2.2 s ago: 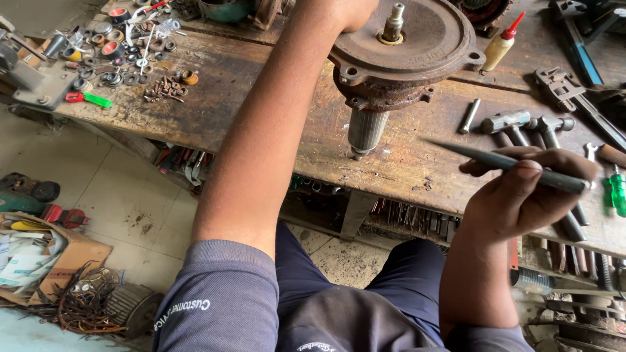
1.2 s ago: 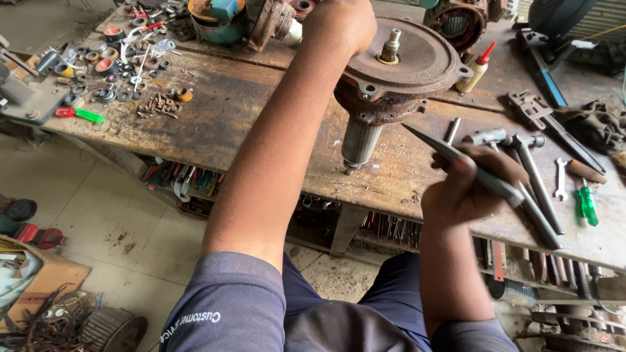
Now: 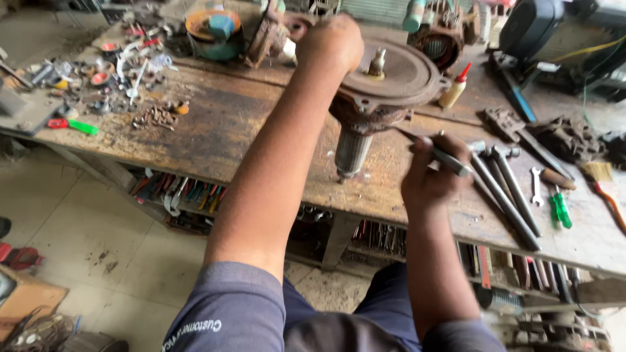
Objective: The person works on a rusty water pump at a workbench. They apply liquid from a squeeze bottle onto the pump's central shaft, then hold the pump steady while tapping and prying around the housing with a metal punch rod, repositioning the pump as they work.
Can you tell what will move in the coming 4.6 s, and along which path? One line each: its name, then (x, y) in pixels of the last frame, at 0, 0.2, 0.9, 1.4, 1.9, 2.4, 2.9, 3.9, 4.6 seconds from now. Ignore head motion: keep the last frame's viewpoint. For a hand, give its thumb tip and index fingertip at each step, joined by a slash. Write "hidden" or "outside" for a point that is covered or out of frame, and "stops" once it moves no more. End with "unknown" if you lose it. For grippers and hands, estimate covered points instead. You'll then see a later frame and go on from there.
gray metal chisel punch rod: (434, 152) (420, 156) (414, 157) (414, 155) (436, 168) (445, 181) (412, 158) (443, 147) (452, 173)
left hand: (341, 47)/(335, 44) (341, 48)/(333, 48) (338, 50)/(331, 52) (336, 49)/(329, 47) (342, 47)/(338, 46) (345, 44)/(342, 45) (344, 45)/(340, 46) (349, 39)/(342, 43) (356, 35)/(338, 42)
right hand: (427, 144)/(436, 145) (418, 147)/(429, 147) (409, 149)/(420, 144) (403, 141)/(412, 137) (410, 149)/(419, 146) (413, 149)/(423, 145) (400, 144)/(407, 141) (418, 129)/(422, 127) (438, 157)/(449, 152)

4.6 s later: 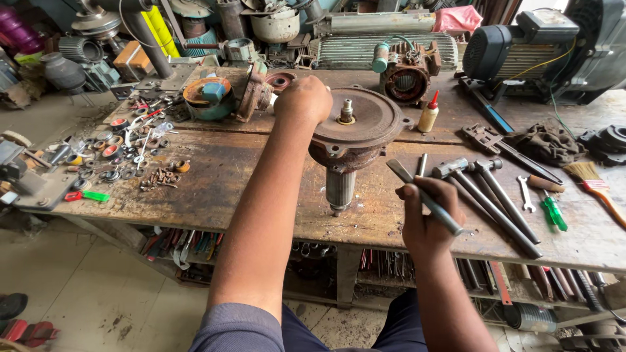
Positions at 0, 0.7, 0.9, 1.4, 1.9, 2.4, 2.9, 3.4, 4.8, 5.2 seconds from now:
gray metal chisel punch rod: (424, 198) (398, 182) (399, 186) (403, 182) (416, 190) (422, 190) (416, 182) (404, 182) (408, 183) (411, 180)
left hand: (324, 90)/(312, 96) (318, 104)/(312, 103) (317, 102)/(312, 103) (316, 101)/(312, 101) (318, 104)/(313, 100) (320, 97)/(316, 97) (321, 100)/(316, 102) stops
right hand: (409, 184)/(418, 179) (390, 171)/(397, 171) (394, 173)/(402, 172) (394, 171)/(400, 170) (396, 170)/(401, 169) (400, 169)/(405, 169) (410, 164)/(413, 166) (399, 171)/(404, 167) (406, 171)/(407, 168) (408, 170)/(408, 165)

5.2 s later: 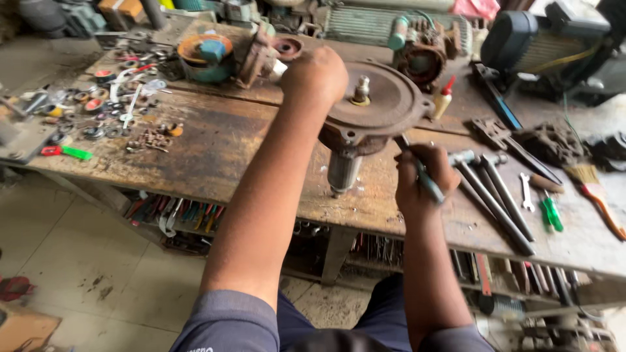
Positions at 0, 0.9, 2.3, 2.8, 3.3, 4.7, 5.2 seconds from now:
rusty pump housing with rotor shaft: (356, 124) (352, 126) (373, 125) (360, 125) (362, 123) (370, 130) (361, 127)
gray metal chisel punch rod: (420, 169) (454, 189) (455, 179) (457, 172) (447, 169) (454, 180) (454, 202)
left hand: (328, 72)/(324, 74) (339, 64)/(325, 72) (349, 75)/(339, 71) (326, 82)/(323, 77) (333, 74)/(323, 64) (345, 90)/(339, 64) (332, 82)/(323, 58)
right hand: (418, 157)/(419, 152) (448, 179)/(457, 174) (447, 175)/(451, 167) (458, 169)/(454, 163) (448, 167)/(450, 160) (445, 172)/(447, 168) (432, 189)/(438, 181)

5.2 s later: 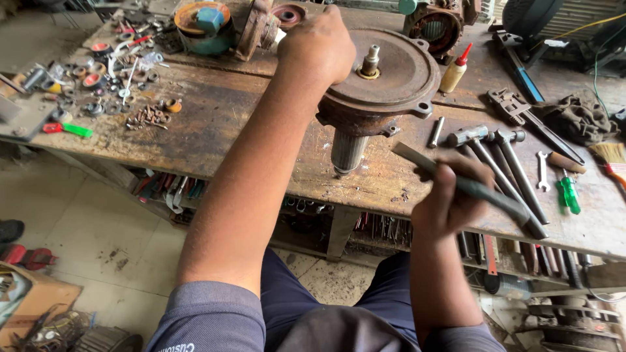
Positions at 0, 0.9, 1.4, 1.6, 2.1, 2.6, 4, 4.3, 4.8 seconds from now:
gray metal chisel punch rod: (462, 182) (411, 169) (418, 180) (404, 168) (431, 174) (421, 170) (400, 150) (421, 165) (399, 155)
left hand: (333, 48)/(323, 21) (329, 48)/(313, 23) (325, 44)/(306, 34) (326, 43)/(308, 31) (325, 53)/(305, 22) (327, 46)/(307, 24) (324, 40)/(309, 29) (326, 42)/(307, 22) (334, 41)/(314, 22)
right hand: (438, 167)/(445, 158) (401, 161)/(409, 152) (396, 159)/(404, 149) (392, 155)/(398, 146) (422, 172)/(426, 157) (399, 156)/(411, 147) (393, 150)/(403, 142) (402, 155)/(412, 146) (394, 155)/(406, 146)

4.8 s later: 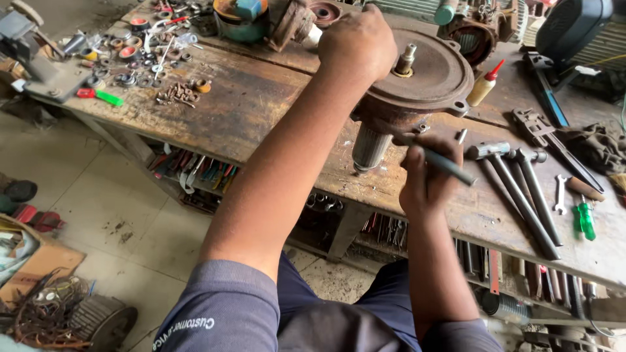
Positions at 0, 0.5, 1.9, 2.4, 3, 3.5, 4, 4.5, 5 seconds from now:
rusty pump housing with rotor shaft: (395, 98) (397, 97) (392, 106) (387, 104) stops
gray metal chisel punch rod: (428, 156) (454, 162) (480, 151) (499, 151) (470, 140) (483, 142) (508, 137) (475, 137) (509, 141)
left hand: (378, 39)/(360, 18) (381, 36)/(360, 12) (375, 34)/(365, 32) (369, 35)/(360, 35) (369, 33)/(361, 33) (375, 28)/(379, 26) (378, 31)/(381, 27) (375, 31)/(377, 31) (374, 29)/(375, 29)
right hand: (424, 156)/(437, 148) (444, 157)/(456, 149) (484, 147)/(480, 142) (501, 149)/(491, 151) (490, 137)/(489, 135) (483, 133)/(481, 133) (489, 130)/(487, 127) stops

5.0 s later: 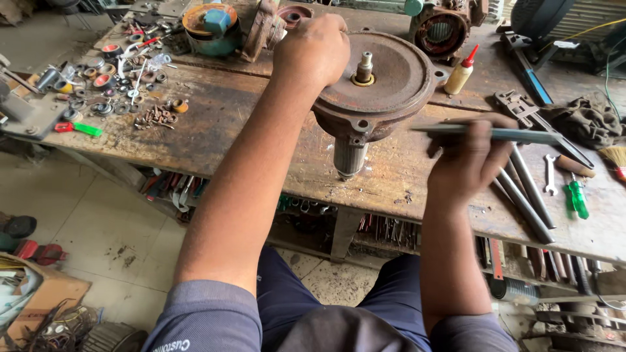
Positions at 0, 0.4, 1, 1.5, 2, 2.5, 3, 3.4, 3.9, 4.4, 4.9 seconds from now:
rusty pump housing with rotor shaft: (362, 105) (362, 104) (361, 104) (362, 103) (359, 103) (361, 104) (362, 105) (359, 104) (352, 101) (349, 100) (340, 101)
gray metal chisel punch rod: (485, 133) (478, 135) (489, 135) (447, 128) (469, 142) (435, 134) (477, 197) (444, 195) (405, 163) (427, 161) (447, 159)
left hand: (338, 34)/(341, 32) (338, 33)/(342, 33) (337, 32)/(339, 32) (334, 34)/(335, 38) (331, 35)/(331, 35) (332, 35)/(332, 36) (329, 39)/(324, 36) (327, 36)/(323, 41) (319, 41)/(317, 42) (310, 41)/(311, 45) (298, 48)/(296, 42)
right hand: (466, 125)/(463, 123) (461, 128)/(462, 120) (467, 127)/(462, 125) (454, 127)/(447, 126) (450, 135)/(442, 130) (433, 137)/(424, 133) (471, 193)/(469, 174) (415, 175)/(419, 161) (403, 162)/(405, 148) (411, 148)/(411, 140) (425, 156)/(430, 150)

